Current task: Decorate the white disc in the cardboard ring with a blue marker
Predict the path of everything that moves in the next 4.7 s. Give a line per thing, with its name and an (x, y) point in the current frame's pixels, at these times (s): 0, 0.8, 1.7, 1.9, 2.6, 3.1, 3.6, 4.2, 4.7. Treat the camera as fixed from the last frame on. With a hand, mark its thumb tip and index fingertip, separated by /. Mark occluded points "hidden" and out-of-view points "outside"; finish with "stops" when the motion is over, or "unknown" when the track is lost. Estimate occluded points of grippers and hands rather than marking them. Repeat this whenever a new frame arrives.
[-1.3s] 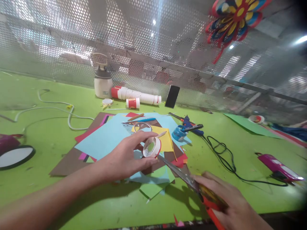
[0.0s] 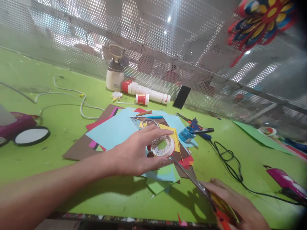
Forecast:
scissors with red and yellow handles: (204, 191) (206, 194) (206, 194) (209, 195) (214, 193) (211, 198) (207, 196) stops
left hand: (171, 160)/(174, 134) (170, 164)/(174, 138) (167, 164)/(177, 141) (167, 166)/(178, 142) (169, 168)/(176, 142) (173, 171)/(174, 139) (172, 166)/(173, 140) stops
right hand: (218, 208)/(205, 188) (220, 209)/(205, 191) (221, 210)/(206, 191) (222, 210)/(207, 190) (224, 216)/(207, 191) (221, 218)/(209, 194) (225, 214)/(205, 192) (222, 216)/(206, 193) (227, 217)/(206, 191)

